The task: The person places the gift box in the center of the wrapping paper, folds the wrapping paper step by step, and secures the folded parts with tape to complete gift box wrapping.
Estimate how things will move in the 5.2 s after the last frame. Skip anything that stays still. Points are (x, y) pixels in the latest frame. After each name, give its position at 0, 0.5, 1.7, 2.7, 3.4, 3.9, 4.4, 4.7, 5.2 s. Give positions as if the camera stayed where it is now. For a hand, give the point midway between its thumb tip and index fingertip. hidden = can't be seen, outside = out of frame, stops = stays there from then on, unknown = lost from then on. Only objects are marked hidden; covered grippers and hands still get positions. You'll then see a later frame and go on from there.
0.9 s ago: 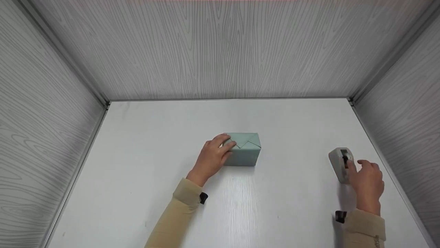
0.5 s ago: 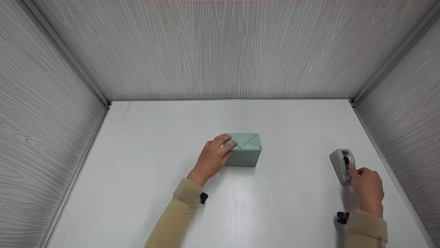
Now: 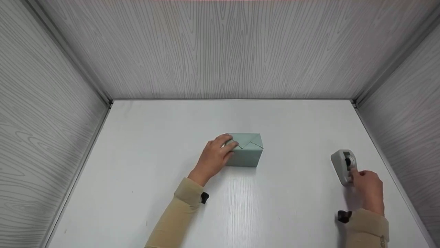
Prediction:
piece of clear tape: hidden hidden (354, 174) (360, 183) hidden hidden hidden hidden (254, 160)
right hand: (354, 169) (352, 169) (357, 172) (354, 181) (357, 185) (355, 186) (317, 178) (287, 177) (250, 170)

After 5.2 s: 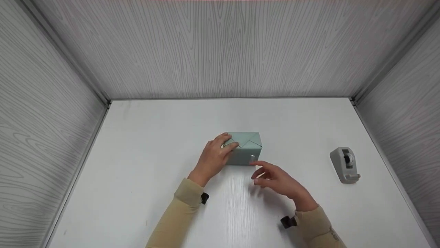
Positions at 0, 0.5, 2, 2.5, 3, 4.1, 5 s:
piece of clear tape: (253, 159) (238, 150) (240, 149) (240, 148) (240, 148) (241, 146) (239, 141)
left hand: (233, 145) (232, 145) (233, 144) (233, 144) (232, 144) (221, 142) (223, 144)
right hand: (249, 169) (236, 158) (236, 152) (236, 151) (236, 156) (256, 146) (253, 152)

